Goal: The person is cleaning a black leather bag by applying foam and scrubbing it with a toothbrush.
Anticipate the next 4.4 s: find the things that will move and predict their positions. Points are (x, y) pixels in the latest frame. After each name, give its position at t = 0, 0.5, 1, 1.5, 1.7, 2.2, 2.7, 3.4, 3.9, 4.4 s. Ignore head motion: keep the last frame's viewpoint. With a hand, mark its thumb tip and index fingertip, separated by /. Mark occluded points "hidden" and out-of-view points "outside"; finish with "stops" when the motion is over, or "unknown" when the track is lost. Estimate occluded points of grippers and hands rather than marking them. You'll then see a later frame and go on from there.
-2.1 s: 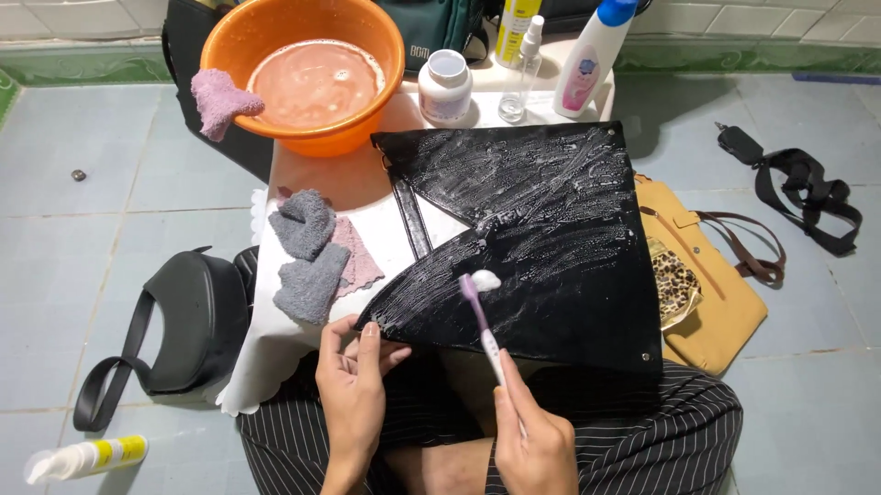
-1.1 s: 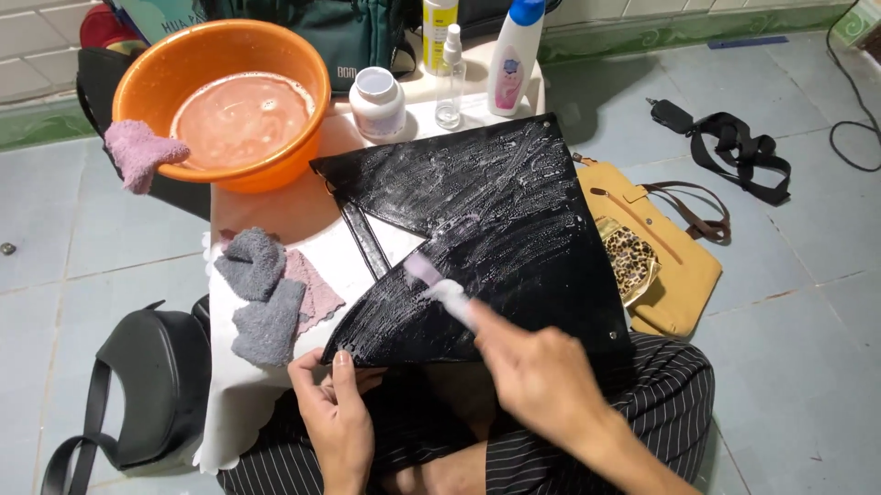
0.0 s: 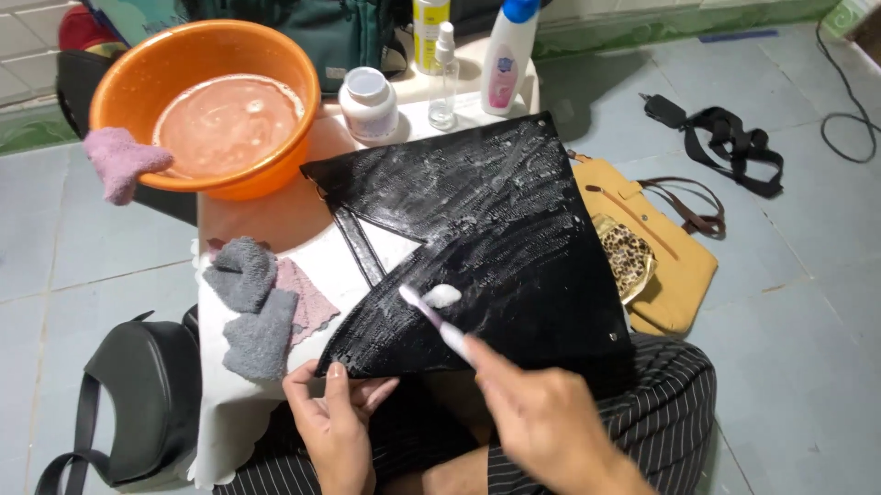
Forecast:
purple and white toothbrush: (454, 338) (495, 339) (595, 352) (588, 315) (609, 307) (601, 329) (544, 386) (550, 397) (603, 378) (552, 404)
black leather bag with V-shaped notch: (476, 250) (478, 250) (462, 244) (460, 249) (464, 249) (455, 244) (462, 241) (453, 245) stops
left hand: (336, 372)/(324, 364) (343, 377)/(323, 361) (451, 405)/(422, 366) (509, 365)/(552, 357) (511, 359)/(518, 401) (526, 348)/(522, 388) (517, 345)/(547, 382) (507, 344)/(556, 359) (518, 344)/(528, 386) (522, 342)/(563, 355)
right hand: (492, 388)/(472, 336) (521, 387)/(512, 345) (608, 402)/(619, 368) (597, 364)/(601, 321) (621, 357)/(624, 317) (621, 380)/(621, 330) (573, 443)/(571, 384) (573, 446)/(565, 391) (611, 432)/(617, 390) (562, 457)/(568, 413)

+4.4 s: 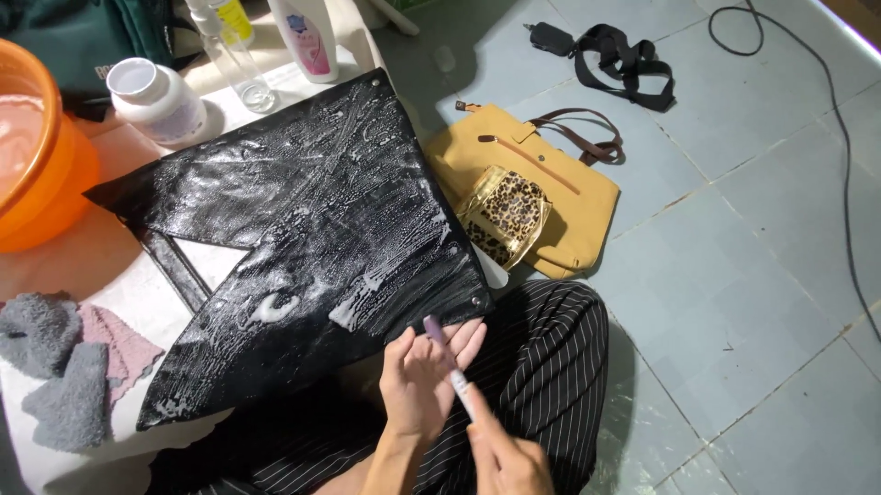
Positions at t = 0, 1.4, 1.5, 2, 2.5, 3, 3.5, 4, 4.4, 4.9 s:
purple and white toothbrush: (460, 384) (471, 154) (474, 165) (467, 153) (501, 280) (431, 259) (331, 365) (324, 375) (304, 429) (287, 459)
black leather bag with V-shaped notch: (306, 247) (318, 248) (316, 254) (317, 253) (327, 251) (343, 244) (315, 248) (311, 251) (309, 244) (334, 242)
left hand: (407, 334)/(456, 335) (501, 332)/(493, 329) (500, 335)/(490, 327) (500, 334)/(489, 326) (511, 335)/(493, 314) (409, 384)/(397, 342) (250, 431)/(285, 377) (218, 421)/(286, 385) (213, 417)/(262, 428) (247, 409)/(307, 396)
right hand: (476, 434)/(475, 389) (529, 150)/(494, 136) (529, 151)/(491, 146) (520, 142)/(486, 142) (554, 258)/(514, 258) (473, 275)/(441, 253) (365, 392)/(330, 336) (348, 419)/(314, 367) (299, 452)/(299, 423) outside/(288, 442)

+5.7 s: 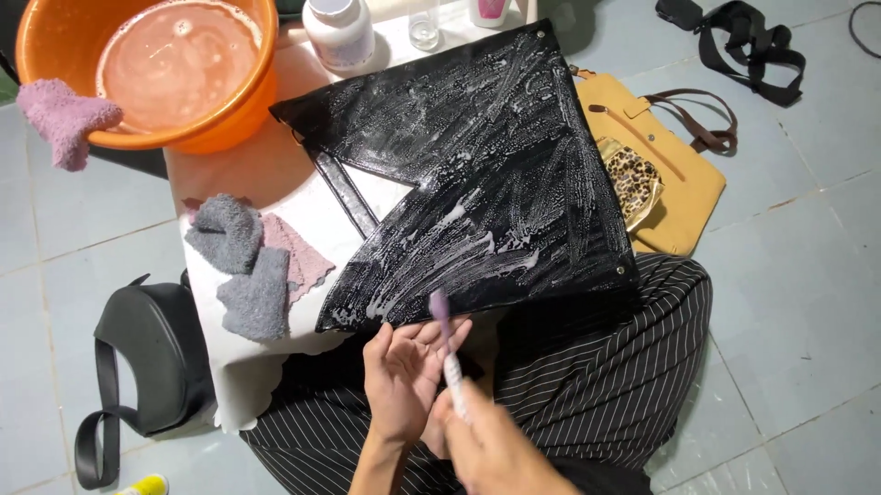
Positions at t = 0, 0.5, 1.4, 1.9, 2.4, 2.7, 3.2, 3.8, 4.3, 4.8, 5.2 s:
purple and white toothbrush: (453, 371) (469, 356) (493, 360) (471, 362) (511, 342) (564, 328) (541, 349) (539, 313) (556, 336) (608, 313) (549, 307)
left hand: (383, 327)/(434, 340) (386, 333)/(433, 326) (440, 307)/(464, 345) (426, 307)/(490, 308) (441, 307)/(507, 304) (467, 303)/(532, 305) (510, 294)/(563, 286) (493, 306)/(520, 291) (493, 301)/(523, 313) (502, 294)/(517, 333) (511, 294)/(538, 291)
right hand: (453, 420)/(425, 415) (452, 404)/(436, 392) (489, 396)/(468, 357) (482, 402)/(453, 361) (502, 381)/(489, 379) (536, 359)/(528, 346) (530, 380)/(518, 379) (559, 344)/(549, 333) (571, 370)/(575, 372) (615, 345)/(621, 351) (568, 339)/(567, 319)

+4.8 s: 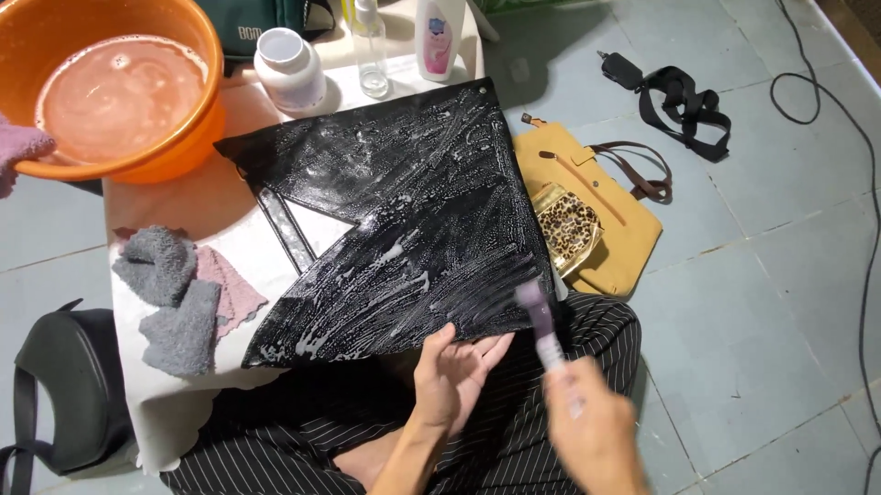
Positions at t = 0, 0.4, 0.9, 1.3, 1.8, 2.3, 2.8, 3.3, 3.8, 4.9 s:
purple and white toothbrush: (551, 351) (493, 343) (519, 278) (455, 329) (458, 297) (428, 298) (409, 306) (381, 321) (395, 324) (413, 316)
left hand: (448, 330)/(460, 368) (455, 330)/(484, 327) (443, 342)/(484, 329) (435, 345)/(465, 353) (426, 345)/(426, 376) (405, 357)/(409, 391) (327, 364)/(345, 390) (254, 361)/(293, 336) (266, 352)/(303, 339) (280, 376)/(273, 324)
right hand: (556, 382)/(562, 387) (509, 375)/(510, 355) (533, 297)/(543, 299) (483, 351)/(492, 350) (477, 304)/(493, 314) (448, 309)/(468, 306) (427, 321)/(434, 310) (397, 341)/(410, 340) (409, 349)/(423, 351) (430, 357)/(420, 308)

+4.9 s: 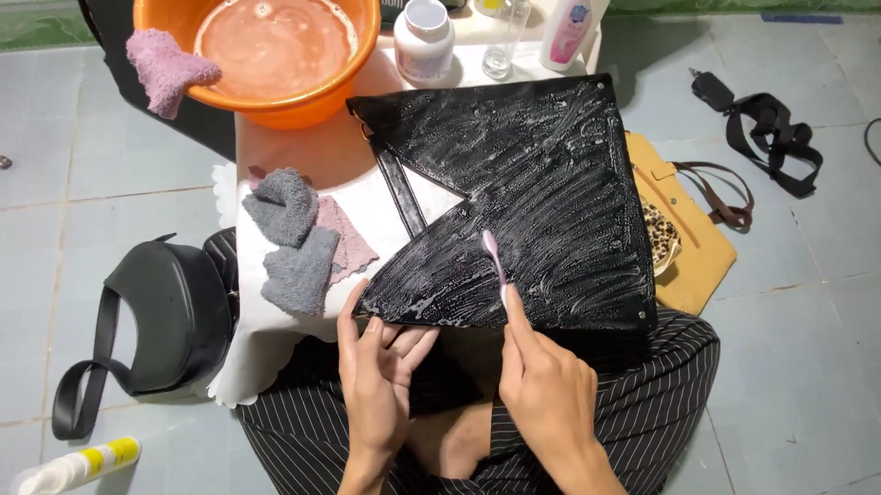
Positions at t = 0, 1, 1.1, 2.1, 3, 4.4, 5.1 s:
purple and white toothbrush: (505, 293) (503, 343) (540, 324) (526, 354) (587, 363) (502, 369) (439, 352)
black leather bag with V-shaped notch: (520, 209) (524, 207) (524, 208) (510, 205) (490, 208) (482, 211) (501, 210)
left hand: (376, 327)/(369, 277) (400, 324)/(423, 345) (402, 325)/(424, 344) (376, 324)/(408, 345) (544, 315)/(581, 329) (492, 339)/(511, 354) (380, 355)/(424, 322)
right hand: (516, 336)/(514, 287) (511, 382)/(495, 338) (519, 374)/(516, 331) (531, 403)/(532, 353) (566, 404)/(594, 358) (521, 419)/(505, 359) (461, 404)/(442, 351)

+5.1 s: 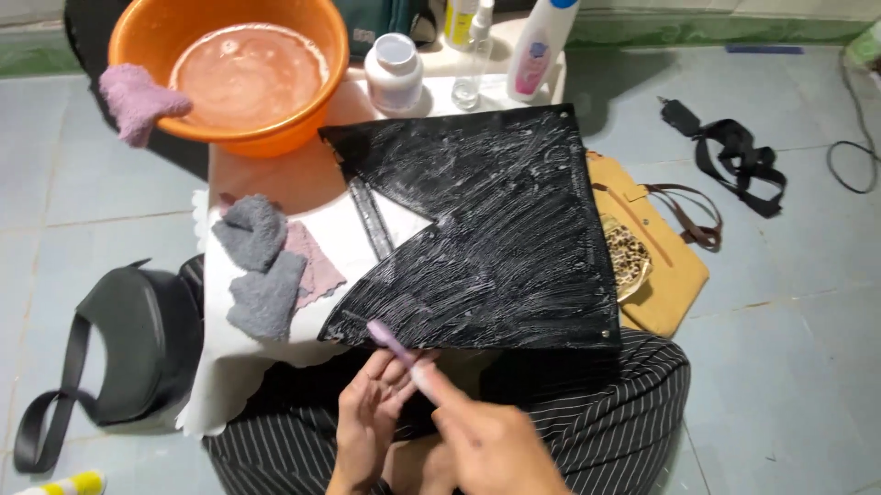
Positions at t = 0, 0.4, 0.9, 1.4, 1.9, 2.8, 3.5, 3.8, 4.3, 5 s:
purple and white toothbrush: (423, 374) (578, 231) (551, 201) (535, 151) (490, 150) (400, 161) (470, 163) (452, 175) (442, 194) (499, 191)
left hand: (365, 378)/(409, 345) (399, 402)/(409, 344) (395, 217)/(399, 183) (404, 221)/(394, 186) (396, 205)/(374, 163) (393, 197)/(368, 156) (382, 197)/(384, 176) (383, 199)/(385, 180) (382, 200)/(391, 188) (379, 202)/(404, 186)
right hand: (445, 427)/(425, 373) (572, 259)/(568, 256) (560, 217)/(558, 211) (537, 172)/(541, 161) (496, 172)/(500, 162) (407, 179)/(408, 169) (464, 197)/(459, 187) (463, 197)/(455, 185) (457, 215)/(443, 203) (509, 210)/(505, 196)

